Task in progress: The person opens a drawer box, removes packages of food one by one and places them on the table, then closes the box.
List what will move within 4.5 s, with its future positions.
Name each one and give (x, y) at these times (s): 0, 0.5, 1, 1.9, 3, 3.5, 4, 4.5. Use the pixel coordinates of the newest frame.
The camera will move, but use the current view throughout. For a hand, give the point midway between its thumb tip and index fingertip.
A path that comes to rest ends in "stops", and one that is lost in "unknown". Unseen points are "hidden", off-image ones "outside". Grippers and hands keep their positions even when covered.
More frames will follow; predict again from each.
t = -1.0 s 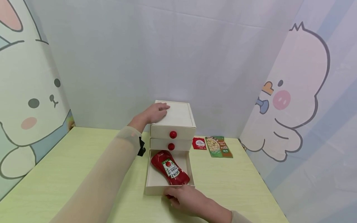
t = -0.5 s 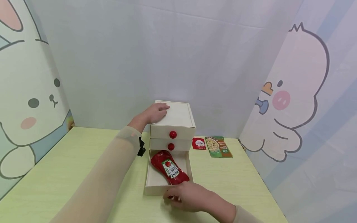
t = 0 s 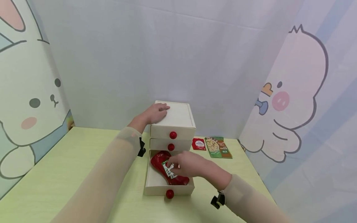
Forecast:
red Heinz ketchup pouch: (168, 168) (168, 168) (168, 168) (166, 166) (171, 166) (180, 168) (203, 168) (213, 166)
right hand: (169, 174) (170, 169) (171, 173) (168, 172) (173, 172) (181, 174) (205, 173) (216, 171)

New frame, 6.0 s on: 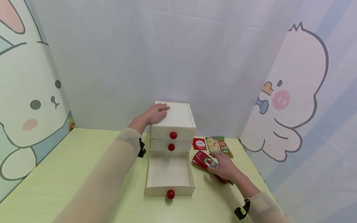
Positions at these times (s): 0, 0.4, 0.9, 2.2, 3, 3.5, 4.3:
white drawer with red knob: (170, 175) (170, 175) (170, 175) (170, 172) (169, 164) (169, 160) (169, 155)
right hand: (209, 163) (195, 165) (176, 190) (168, 196) (167, 182) (167, 172) (167, 164)

